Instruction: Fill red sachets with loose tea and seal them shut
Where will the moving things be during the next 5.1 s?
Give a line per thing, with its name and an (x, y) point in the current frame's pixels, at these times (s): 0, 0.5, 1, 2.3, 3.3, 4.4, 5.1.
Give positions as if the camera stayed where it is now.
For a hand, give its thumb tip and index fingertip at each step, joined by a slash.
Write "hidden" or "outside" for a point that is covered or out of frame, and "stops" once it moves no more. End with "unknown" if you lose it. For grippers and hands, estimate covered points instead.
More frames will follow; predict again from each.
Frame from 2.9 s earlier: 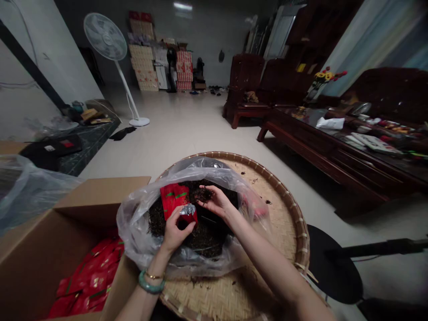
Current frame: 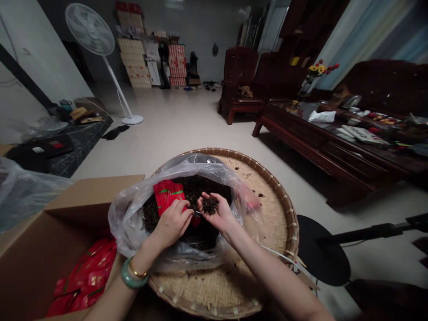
red foil sachet: (195, 219) (197, 221) (197, 220) (195, 224) (192, 229) (195, 222) (198, 211)
handful of loose tea leaves: (209, 205) (207, 205) (203, 203) (197, 212) hidden hidden hidden
right hand: (209, 194)/(205, 192) (208, 193)/(204, 192) (207, 195)/(201, 189) (197, 216)/(189, 209) (197, 223)/(192, 222) (203, 213)/(195, 202) (203, 208)/(194, 191)

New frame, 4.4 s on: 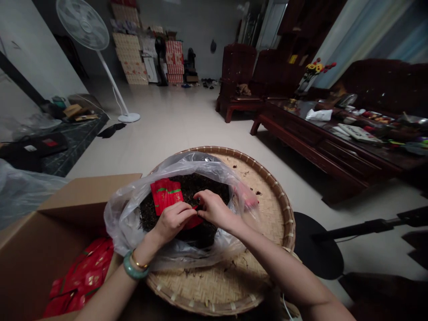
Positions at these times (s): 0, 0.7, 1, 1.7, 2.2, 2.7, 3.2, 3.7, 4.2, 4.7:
red foil sachet: (193, 220) (196, 209) (198, 211) (194, 209) (192, 212) (192, 212) (196, 217) (195, 225) (189, 210) (181, 205)
left hand: (191, 215)/(198, 214) (192, 206)/(196, 205) (196, 206)/(196, 201) (203, 217)/(200, 211) (202, 217)/(200, 212) (203, 218)/(200, 215) (205, 224)/(200, 215) (205, 220)/(204, 215) (198, 209)/(196, 204) (190, 205)/(188, 200)
right hand: (200, 212)/(193, 201) (200, 207)/(192, 189) (206, 208)/(194, 185) (205, 211)/(188, 192) (207, 214)/(184, 195) (200, 213)/(185, 192) (189, 205)/(198, 207) (189, 207)/(198, 210) (207, 216)/(207, 199) (202, 225)/(201, 223)

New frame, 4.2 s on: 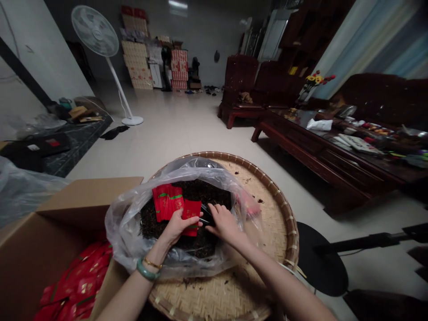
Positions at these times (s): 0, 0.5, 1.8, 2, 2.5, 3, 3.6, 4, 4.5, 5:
red foil sachet: (191, 217) (184, 211) (190, 216) (189, 217) (190, 221) (191, 221) (192, 223) (193, 230) (191, 222) (186, 216)
left hand: (201, 216)/(198, 211) (193, 212)/(190, 206) (199, 222)/(196, 217) (199, 222)/(198, 214) (199, 227)/(199, 218) (202, 227)/(194, 226) (203, 231)/(196, 228) (203, 232)/(199, 228) (200, 219)/(198, 216) (195, 212)/(193, 207)
right hand: (209, 224)/(209, 205) (204, 232)/(203, 230) (199, 210)/(194, 208) (203, 205)/(198, 203) (201, 231)/(199, 214) (194, 226)/(201, 222) (189, 223)/(197, 225) (187, 218)/(195, 215) (199, 201)/(200, 204) (213, 223)/(210, 210)

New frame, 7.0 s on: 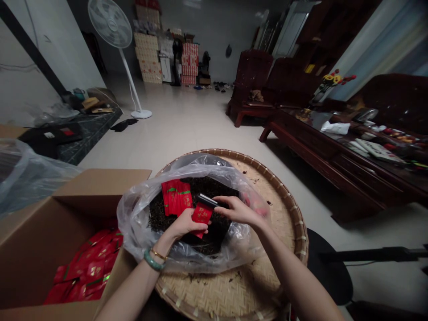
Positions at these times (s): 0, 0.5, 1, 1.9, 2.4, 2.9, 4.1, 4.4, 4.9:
red foil sachet: (201, 218) (202, 219) (203, 215) (205, 220) (208, 199) (125, 216) stops
red foil sachet: hidden hidden hidden hidden hidden (184, 198) (186, 199) (198, 201) (203, 211)
black handheld heat sealer: (215, 203) (214, 203) (222, 199) (224, 226) stops
left hand: (210, 228)/(208, 219) (210, 229)/(209, 220) (210, 226)/(208, 219) (211, 232)/(208, 226) (210, 240)/(213, 228) (209, 247)/(212, 236) (212, 237)/(213, 229) (202, 218)/(204, 206) (204, 215)/(207, 211)
right hand: (215, 209)/(210, 201) (215, 208)/(210, 202) (223, 208)/(219, 200) (208, 200)/(212, 210) (216, 188)/(216, 189) (182, 204)/(188, 194) (189, 199)/(187, 200) (206, 194)/(204, 196) (218, 200)/(215, 199)

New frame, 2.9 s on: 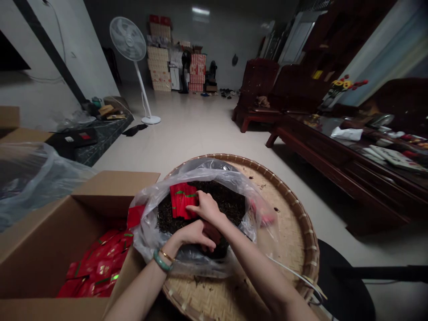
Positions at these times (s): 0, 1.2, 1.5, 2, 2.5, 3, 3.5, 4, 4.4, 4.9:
red foil sachet: (191, 202) (193, 202) (205, 204) (210, 215) (215, 222) stops
left hand: (216, 251)/(219, 241) (218, 240)/(219, 234) (209, 221)/(210, 209) (210, 219)/(214, 214) (217, 220)/(217, 211) stops
right hand: (189, 207)/(195, 198) (196, 202)/(194, 203) (213, 198)/(211, 200) (225, 204)/(222, 203) (223, 210)/(216, 201) (222, 209)/(221, 205) (222, 211)/(218, 204) (223, 211)/(219, 205) (223, 212)/(224, 217) (224, 210)/(222, 206)

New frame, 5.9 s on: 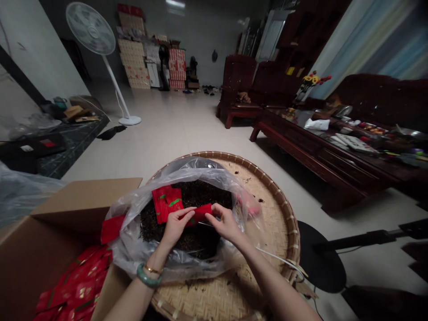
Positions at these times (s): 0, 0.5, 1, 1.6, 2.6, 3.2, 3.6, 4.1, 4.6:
red foil sachet: (199, 215) (199, 214) (200, 219) (191, 221) (183, 219) (184, 229) (185, 230) (185, 230) (191, 231)
handful of loose tea leaves: hidden hidden hidden hidden hidden (199, 197) (204, 198) (205, 200) (206, 212)
left hand: (194, 212)/(196, 209) (189, 206)/(194, 205) (196, 214)/(192, 199) (191, 226)/(192, 210) (187, 223)/(184, 207) (181, 217)/(185, 219) (178, 221)/(188, 220) (180, 220)/(188, 219) (185, 220)/(193, 216)
right hand: (205, 215)/(205, 215) (205, 217)/(198, 214) (212, 209)/(198, 219) (207, 203)/(202, 209) (196, 203)/(189, 199) (199, 202)/(195, 198) (204, 196)/(199, 191) (209, 190)/(202, 192) (209, 196)/(200, 200)

